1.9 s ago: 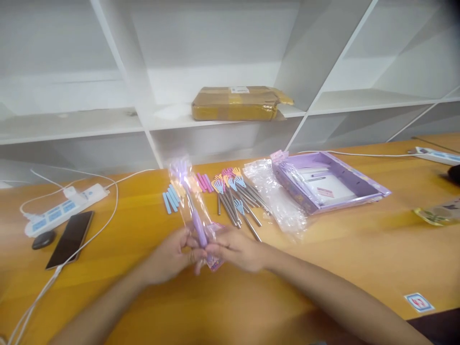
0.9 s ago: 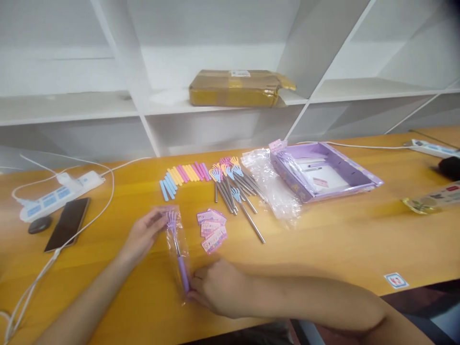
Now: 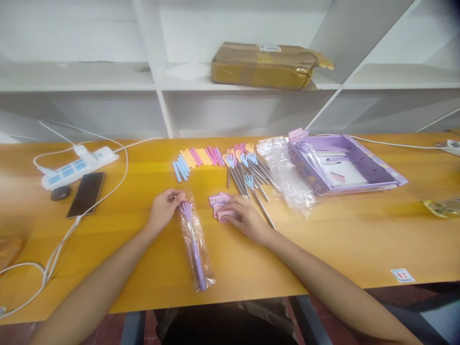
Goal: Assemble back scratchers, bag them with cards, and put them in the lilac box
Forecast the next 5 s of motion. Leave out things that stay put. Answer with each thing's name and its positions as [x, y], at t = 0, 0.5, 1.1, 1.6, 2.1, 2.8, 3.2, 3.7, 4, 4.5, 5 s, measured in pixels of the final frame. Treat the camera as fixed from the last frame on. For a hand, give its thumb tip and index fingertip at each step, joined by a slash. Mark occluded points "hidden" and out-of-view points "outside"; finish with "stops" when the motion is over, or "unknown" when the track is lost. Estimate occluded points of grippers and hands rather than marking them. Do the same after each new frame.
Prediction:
purple back scratcher in a clear bag: [195, 245] [193, 252] [190, 255] [192, 261] [193, 260] [195, 258] stops
small pink printed card: [225, 214] [222, 212] [189, 209] [190, 215] [192, 210] [201, 188] [205, 182] [201, 187] [198, 194] [198, 197] [197, 199]
left hand: [186, 194]/[183, 196] [186, 196]/[184, 203] [186, 197]/[187, 207] [187, 197]/[189, 206] [186, 198]/[192, 204] [200, 219]/[192, 200] [199, 215]/[199, 191] [180, 200]/[196, 192] [174, 196]/[193, 190] [180, 198]/[196, 193] [180, 199]/[196, 191]
right hand: [223, 216]/[220, 211] [226, 215]/[226, 213] [200, 210]/[200, 213] [201, 215]/[193, 215] [203, 210]/[196, 212] [207, 189]/[210, 188] [210, 185]/[214, 188] [207, 190]/[206, 186] [206, 195]/[203, 192] [207, 197]/[203, 194] [206, 198]/[200, 196]

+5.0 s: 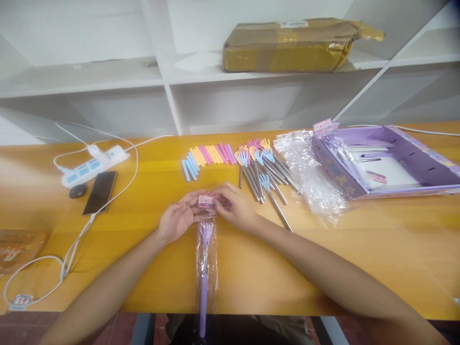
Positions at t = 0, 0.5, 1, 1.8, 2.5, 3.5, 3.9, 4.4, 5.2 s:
purple back scratcher in a clear bag: [206, 268] [204, 268] [207, 256] [199, 257] [199, 263] [212, 258] [216, 255] [407, 115] [343, 151]
small pink printed card: [206, 201] [205, 208] [205, 203] [205, 200] [201, 203] [205, 196] [201, 191] [457, 42] [321, 125]
left hand: [187, 201]/[205, 193] [183, 199]/[202, 190] [204, 212]/[203, 190] [203, 208]/[207, 202] [201, 205]/[200, 207] [209, 217]/[208, 200] [197, 203]/[203, 200] [192, 198]/[204, 215] [194, 201]/[206, 219]
right hand: [215, 201]/[209, 198] [210, 206]/[208, 202] [212, 200]/[210, 185] [212, 206]/[202, 202] [204, 206]/[201, 188] [211, 199]/[209, 186] [207, 266]/[211, 258] [382, 121]/[372, 125] [345, 155]/[344, 151]

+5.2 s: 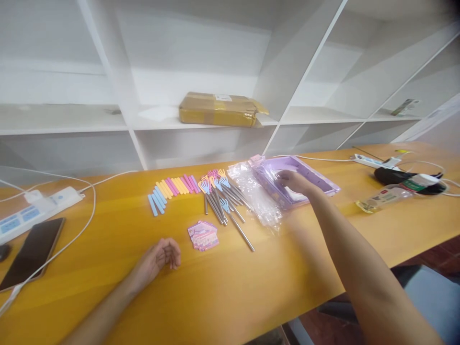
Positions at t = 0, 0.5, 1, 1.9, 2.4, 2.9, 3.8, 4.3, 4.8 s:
small pink printed card: [257, 160] [262, 160] [268, 157] [265, 159] [266, 160] [266, 160] [266, 160] [266, 160] hidden
light blue handle grip: [152, 205] [152, 205] [152, 205] [152, 205] [152, 205] [152, 205] [151, 204] [153, 205] [144, 202]
telescopic metal scratcher with blue claw: [235, 194] [235, 194] [235, 194] [235, 194] [235, 194] [235, 194] [234, 193] [239, 188] [235, 173]
left hand: [164, 238]/[177, 255] [166, 239]/[177, 256] [168, 240]/[177, 256] [170, 241]/[179, 256] [170, 241]/[177, 256] [167, 242]/[170, 251] [156, 202]/[148, 202] [156, 209]/[151, 217] [144, 210]/[138, 215]
right hand: [276, 180]/[275, 178] [275, 182]/[279, 174] [275, 180]/[280, 173] [275, 183]/[276, 181] [276, 178]/[271, 178] [233, 208]/[241, 215] [224, 196]/[229, 196] [233, 188]/[237, 193] [239, 160]/[243, 168]

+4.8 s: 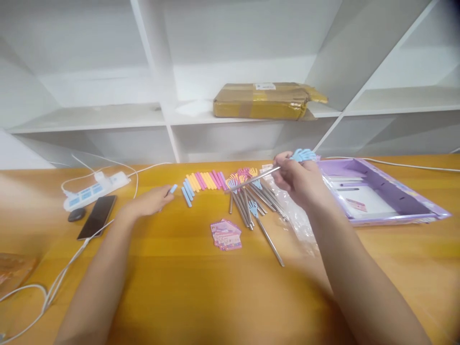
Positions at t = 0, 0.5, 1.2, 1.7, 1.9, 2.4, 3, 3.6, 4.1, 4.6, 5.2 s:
light blue handle grip: [172, 191] [184, 199] [186, 206] [183, 201] [183, 195] [174, 188] [180, 205] [169, 198] [173, 192] [176, 198] [181, 203]
telescopic metal scratcher with blue claw: [267, 172] [254, 181] [256, 189] [254, 194] [254, 187] [233, 176] [235, 199] [239, 194] [238, 186] [245, 191] [237, 196]
left hand: [172, 198]/[167, 201] [182, 204]/[190, 206] [180, 206]/[195, 204] [177, 202]/[192, 197] [181, 199]/[193, 191] [172, 192]/[189, 179] [179, 210]/[192, 201] [173, 201]/[177, 195] [173, 195]/[183, 191] [177, 203]/[187, 196] [183, 207]/[190, 200]
right hand: [274, 158]/[279, 167] [279, 163]/[270, 176] [284, 170]/[281, 186] [281, 180]/[273, 200] [279, 177]/[272, 195] [284, 167]/[274, 160] [267, 191]/[274, 198] [270, 195]/[284, 195] [266, 189]/[268, 189] [271, 193]/[277, 190] [257, 197]/[269, 198]

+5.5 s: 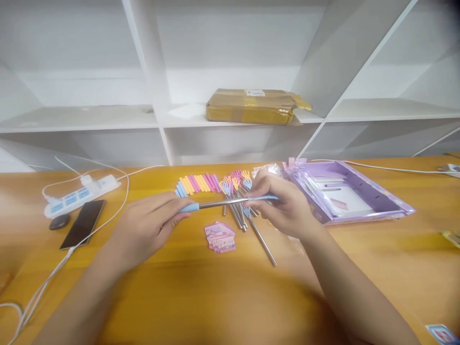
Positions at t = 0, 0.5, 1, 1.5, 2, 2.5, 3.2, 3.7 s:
light blue handle grip: [183, 209] [190, 211] [194, 212] [194, 217] [188, 210] [147, 192] [96, 170] hidden
telescopic metal scratcher with blue claw: [234, 201] [231, 206] [229, 208] [227, 213] [219, 208] [215, 177] [228, 161] [231, 168]
left hand: [185, 214]/[192, 206] [190, 214]/[199, 208] [195, 215]/[203, 210] [194, 221]/[202, 214] [192, 215]/[199, 206] [158, 185]/[163, 182] [110, 172]/[105, 163] [119, 174]/[124, 174]
right hand: [245, 202]/[258, 203] [236, 207]/[246, 209] [231, 210]/[239, 214] [228, 216]/[238, 220] [241, 210]/[231, 210] [263, 177]/[254, 178] [333, 156]/[335, 155] [329, 164]/[333, 167]

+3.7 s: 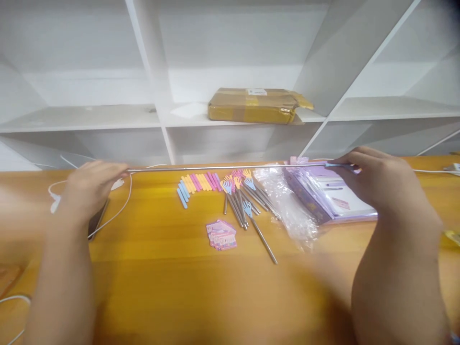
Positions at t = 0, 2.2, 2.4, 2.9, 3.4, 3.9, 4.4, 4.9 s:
light blue handle grip: hidden [116, 171] [122, 173] [175, 190] [193, 203] [198, 199] hidden hidden
telescopic metal scratcher with blue claw: [232, 167] [242, 160] [226, 163] [220, 185] [218, 201] [218, 199] [219, 201] [218, 202]
left hand: [123, 172]/[128, 173] [129, 172]/[108, 184] [139, 172]/[120, 184] [183, 191]/[179, 190] [199, 201]/[194, 201] [199, 200]/[198, 196] [195, 206]/[204, 200] [182, 204]/[203, 199]
right hand: [330, 163]/[334, 166] [328, 152]/[338, 152] [310, 153]/[316, 157] [262, 178]/[261, 183] [242, 198]/[237, 206] [233, 197]/[233, 204] [230, 202]/[225, 201] [238, 199]/[232, 201]

